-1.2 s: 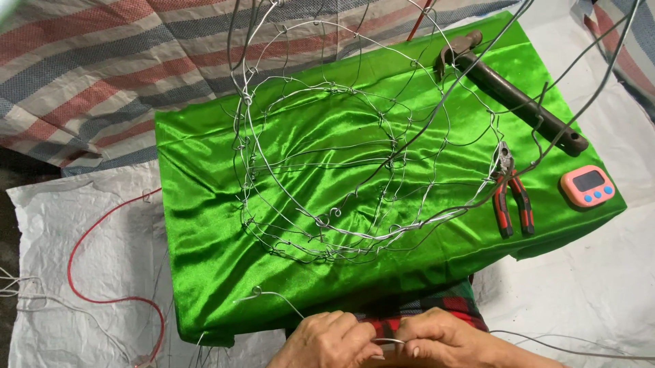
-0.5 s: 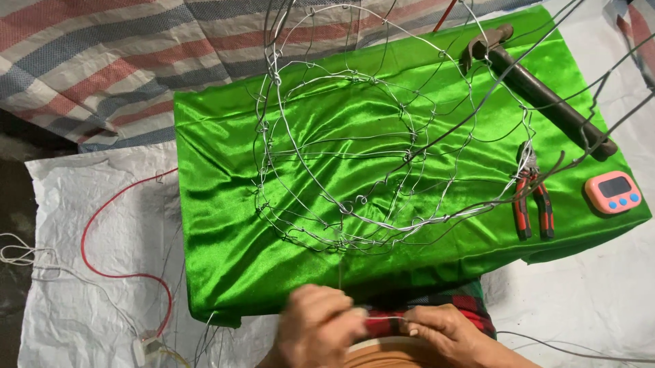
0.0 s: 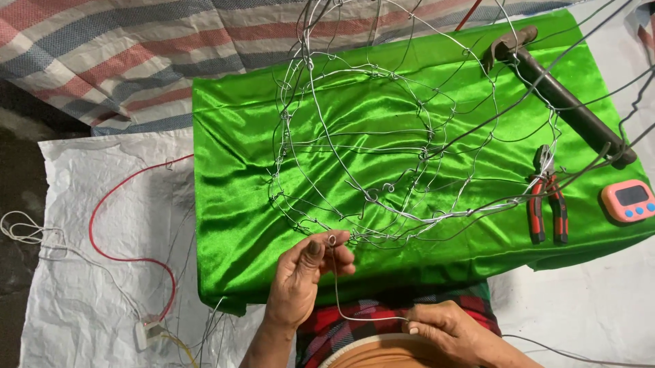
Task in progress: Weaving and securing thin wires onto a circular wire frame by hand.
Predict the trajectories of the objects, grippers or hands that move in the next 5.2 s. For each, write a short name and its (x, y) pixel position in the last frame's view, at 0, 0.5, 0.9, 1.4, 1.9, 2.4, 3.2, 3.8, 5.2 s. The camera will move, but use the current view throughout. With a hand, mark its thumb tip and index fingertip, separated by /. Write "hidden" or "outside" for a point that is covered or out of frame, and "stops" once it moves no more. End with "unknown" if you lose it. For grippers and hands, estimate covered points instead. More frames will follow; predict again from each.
thin wire with looped end: (370, 319) (339, 295) (345, 288) (329, 286) (339, 273) (325, 284) (399, 274) (421, 276) (438, 293)
left hand: (319, 246)/(345, 236) (220, 214)/(244, 216) (245, 221)/(279, 209) (195, 225)/(219, 234) (232, 218)/(260, 217) (191, 227)/(210, 238) (392, 298)/(397, 318) (409, 299)/(416, 299) (416, 294)/(419, 301)
right hand: (408, 327)/(417, 338) (375, 322)/(376, 333) (382, 308)/(376, 309) (371, 316)/(361, 310) (376, 302)/(368, 314) (377, 310)/(368, 307) (435, 277)/(407, 269) (466, 271)/(420, 272) (463, 294)/(423, 289)

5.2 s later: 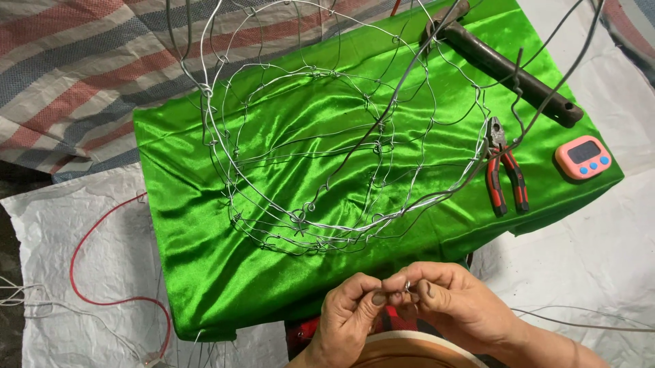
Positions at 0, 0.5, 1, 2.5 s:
thin wire with looped end: (403, 289) (401, 276) (396, 283) (410, 264)
red and black pliers: (501, 165) (501, 165) (501, 165) (493, 253)
left hand: (383, 293)/(388, 299) (380, 283)/(384, 278) (388, 286)/(391, 286) (392, 268)/(402, 256)
right hand: (423, 288)/(388, 288) (417, 277)/(388, 271) (416, 280)/(394, 279) (512, 297)/(506, 295)

